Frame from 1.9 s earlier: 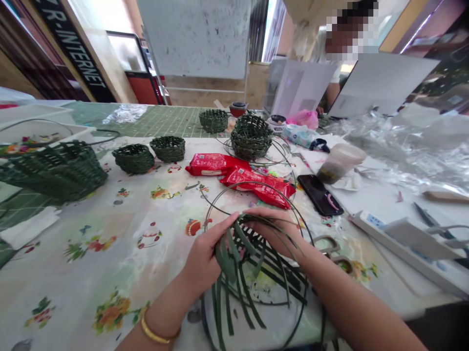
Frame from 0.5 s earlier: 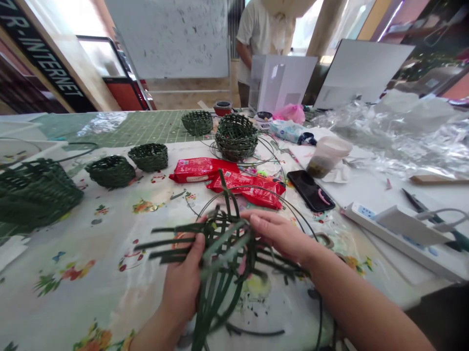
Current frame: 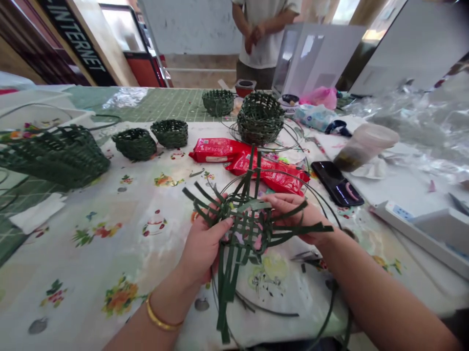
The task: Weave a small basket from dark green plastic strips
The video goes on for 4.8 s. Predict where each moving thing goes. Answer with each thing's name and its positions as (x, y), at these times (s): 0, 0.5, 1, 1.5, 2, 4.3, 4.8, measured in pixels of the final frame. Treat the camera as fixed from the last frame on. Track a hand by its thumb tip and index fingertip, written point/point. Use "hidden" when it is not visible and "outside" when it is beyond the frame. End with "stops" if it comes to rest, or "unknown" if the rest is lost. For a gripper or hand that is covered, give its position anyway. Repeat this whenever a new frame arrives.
unfinished dark green woven basket: (244, 224) (250, 249) (251, 248) (248, 242) (247, 239) hidden hidden
left hand: (235, 215)/(224, 194) (249, 231)/(247, 210) (242, 221)/(242, 207) (237, 220)/(240, 211) (237, 220)/(241, 207) unknown
right hand: (268, 201)/(259, 203) (264, 232)/(255, 228) (262, 222)/(258, 222) (265, 212)/(262, 214) (260, 215)/(256, 216) (276, 245)/(260, 242) (268, 245)/(256, 243)

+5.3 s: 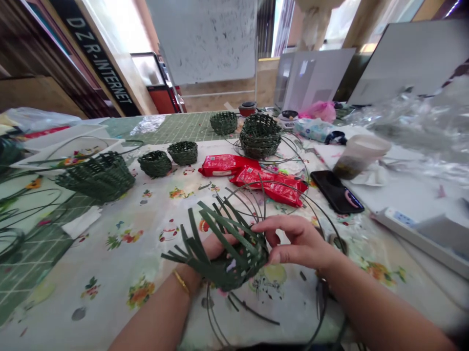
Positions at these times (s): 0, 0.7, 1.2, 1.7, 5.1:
unfinished dark green woven basket: (234, 255) (239, 251) (237, 236) (238, 235) (247, 228)
left hand: (246, 230)/(247, 235) (249, 232)/(249, 233) (240, 228)/(242, 223) (236, 218)/(236, 221) (231, 218)/(233, 217)
right hand: (270, 262)/(255, 232) (273, 269)/(261, 240) (263, 248)/(265, 229) (269, 222)/(260, 210) (264, 205)/(262, 216)

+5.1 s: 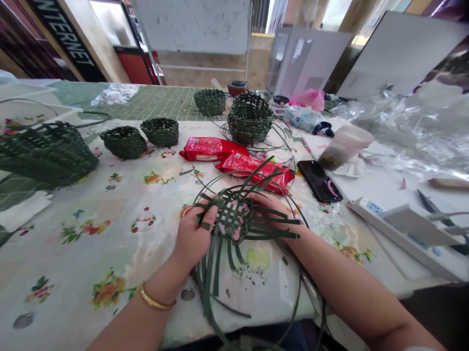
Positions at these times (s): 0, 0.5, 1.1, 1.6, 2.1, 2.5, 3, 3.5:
unfinished dark green woven basket: (232, 216) (234, 215) (235, 218) (238, 215) (212, 194) (189, 183) (205, 192) (214, 192)
long thin green plastic strip: (289, 198) (289, 198) (277, 187) (277, 184) (289, 174) (287, 194) (305, 202) (305, 202)
left hand: (216, 206)/(218, 205) (220, 206)/(221, 204) (223, 208)/(222, 203) (225, 207)/(224, 204) (201, 197)/(207, 195) (177, 190)/(184, 181) (195, 194)/(201, 188) (200, 194)/(207, 189)
right hand: (251, 193)/(249, 204) (251, 192)/(249, 202) (267, 180)/(265, 194) (272, 176)/(270, 186) (284, 168)/(281, 176) (279, 188)/(289, 190) (314, 177)/(324, 172) (302, 185)/(317, 176)

